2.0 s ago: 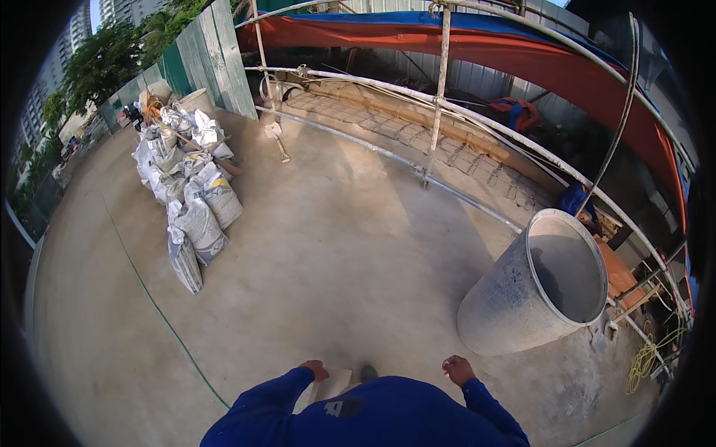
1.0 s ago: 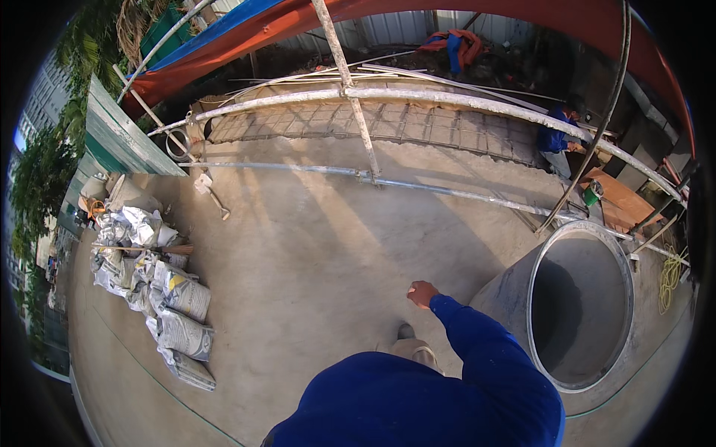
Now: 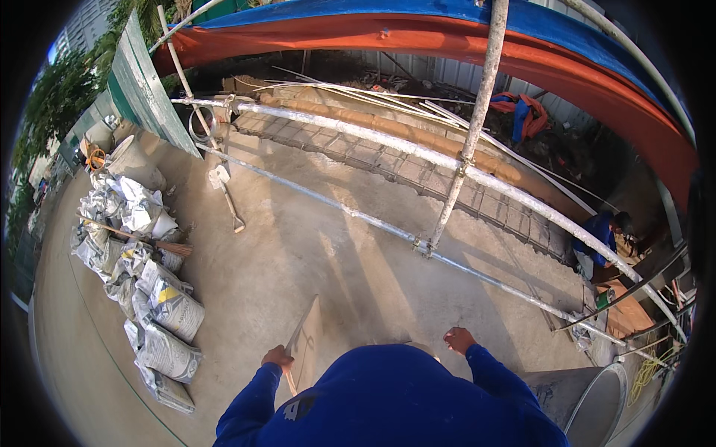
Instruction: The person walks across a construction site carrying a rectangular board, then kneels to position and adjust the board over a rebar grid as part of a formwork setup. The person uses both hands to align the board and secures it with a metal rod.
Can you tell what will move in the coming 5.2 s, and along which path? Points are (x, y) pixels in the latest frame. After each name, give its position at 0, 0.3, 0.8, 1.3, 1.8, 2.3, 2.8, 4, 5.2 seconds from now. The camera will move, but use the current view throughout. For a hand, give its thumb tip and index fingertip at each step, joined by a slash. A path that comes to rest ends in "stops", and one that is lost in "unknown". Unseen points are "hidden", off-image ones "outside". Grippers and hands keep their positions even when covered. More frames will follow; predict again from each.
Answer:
rectangular plywood board: (304, 344) (298, 328) (297, 308) (282, 296) (257, 266) (260, 245) (237, 236) (234, 248) hidden
left hand: (291, 359)/(283, 354) (290, 343)/(281, 340) (286, 319)/(277, 324) (276, 302)/(270, 309) (247, 268)/(244, 275) (259, 254)/(254, 260) (224, 240)/(219, 248) (202, 257)/(205, 264) unknown
right hand: (446, 337)/(447, 339) (429, 326)/(426, 324) (384, 221)/(388, 222) (325, 220)/(329, 222) (335, 187)/(337, 189) (316, 165)/(318, 165) (318, 161)/(322, 162) (313, 183)/(316, 183) (333, 166)/(336, 167)

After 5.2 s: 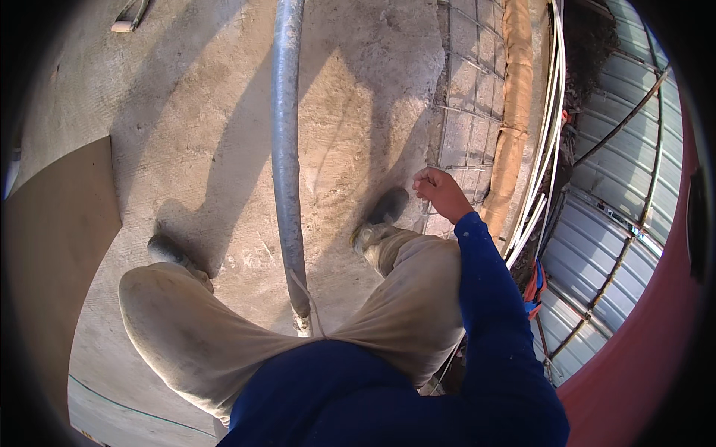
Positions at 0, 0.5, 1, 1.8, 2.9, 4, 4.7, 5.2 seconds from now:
rectangular plywood board: hidden hidden (39, 271) (220, 281) (356, 171) outside hidden hidden
right hand: (418, 184)/(416, 184) (432, 154)/(429, 141) (453, 171)/(451, 154) (466, 239)/(463, 238) (537, 295)/(534, 294) unknown

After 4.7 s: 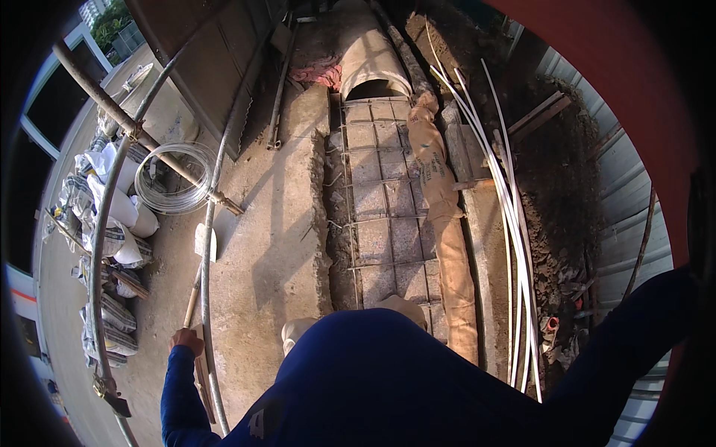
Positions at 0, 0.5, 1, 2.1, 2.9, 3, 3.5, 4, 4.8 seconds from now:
rectangular plywood board: (201, 374) (211, 284) (328, 126) (347, 150) (347, 46) (350, 43) (374, 43) (377, 52) (377, 78)
left hand: (198, 344)/(194, 340) (167, 247)/(167, 251) (296, 120)/(292, 117) (333, 145)/(327, 147) (335, 48)/(331, 49) (337, 44)/(334, 45) (362, 18)/(363, 17) (345, 33)/(349, 33) (332, 83)/(328, 86)

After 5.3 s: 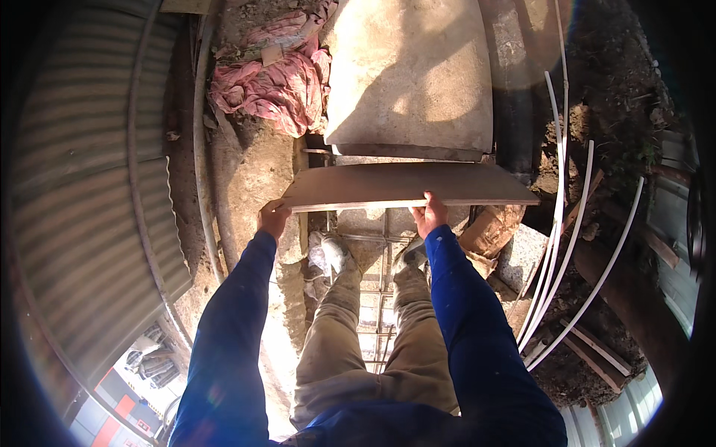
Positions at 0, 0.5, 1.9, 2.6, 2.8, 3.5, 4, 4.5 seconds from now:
rectangular plywood board: (401, 186) (409, 179) (397, 167) (400, 163) stops
left hand: (287, 210)/(283, 202) (286, 187)/(284, 182) (290, 164)/(285, 164) (293, 159)/(289, 161) (289, 161)/(287, 162) (287, 160)/(285, 160) (292, 153)/(287, 155) (290, 152)/(287, 154)
right hand: (426, 190)/(423, 191) (414, 178)/(413, 178) (455, 165)/(452, 168) (458, 162)/(454, 164) (458, 162)/(454, 164) (459, 162)/(454, 164) (460, 158)/(454, 161) (459, 156)/(452, 158)

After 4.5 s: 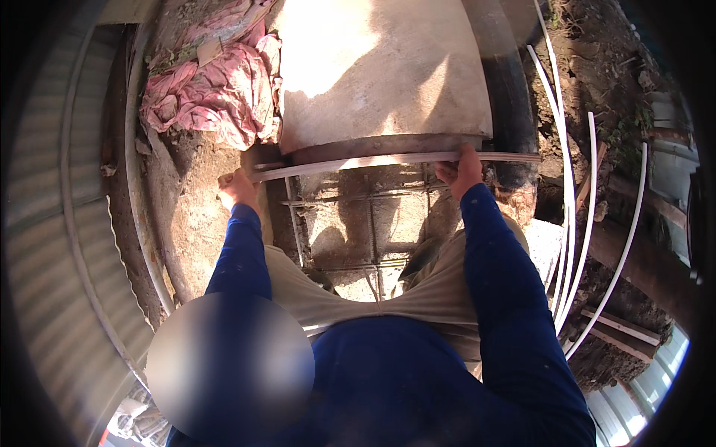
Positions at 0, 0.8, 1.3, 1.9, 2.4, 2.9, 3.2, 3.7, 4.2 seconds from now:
rectangular plywood board: (383, 160) (399, 158) (397, 164) (392, 170) (395, 170) (399, 162) stops
left hand: (239, 170)/(236, 173) (225, 170)/(231, 175) (235, 172)/(237, 177) (237, 186)/(236, 185) (234, 188)/(231, 186) (232, 175)/(232, 176) (242, 175)/(240, 174) (236, 170)/(239, 174) (238, 170)/(240, 173)
right hand: (461, 146)/(451, 150) (445, 142)/(439, 157) (448, 149)/(440, 161) (455, 154)/(448, 163) (446, 154)/(445, 160) (445, 145)/(438, 156) (447, 142)/(438, 155) (449, 144)/(441, 156) (450, 145)/(444, 157)

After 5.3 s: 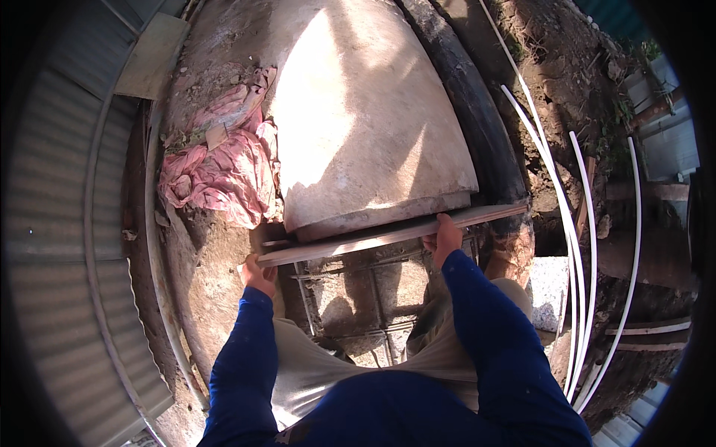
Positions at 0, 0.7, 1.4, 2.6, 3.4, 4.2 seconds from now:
left hand: (256, 258)/(253, 255) (252, 262)/(253, 263) (248, 255)/(251, 256) (246, 247)/(249, 251) stops

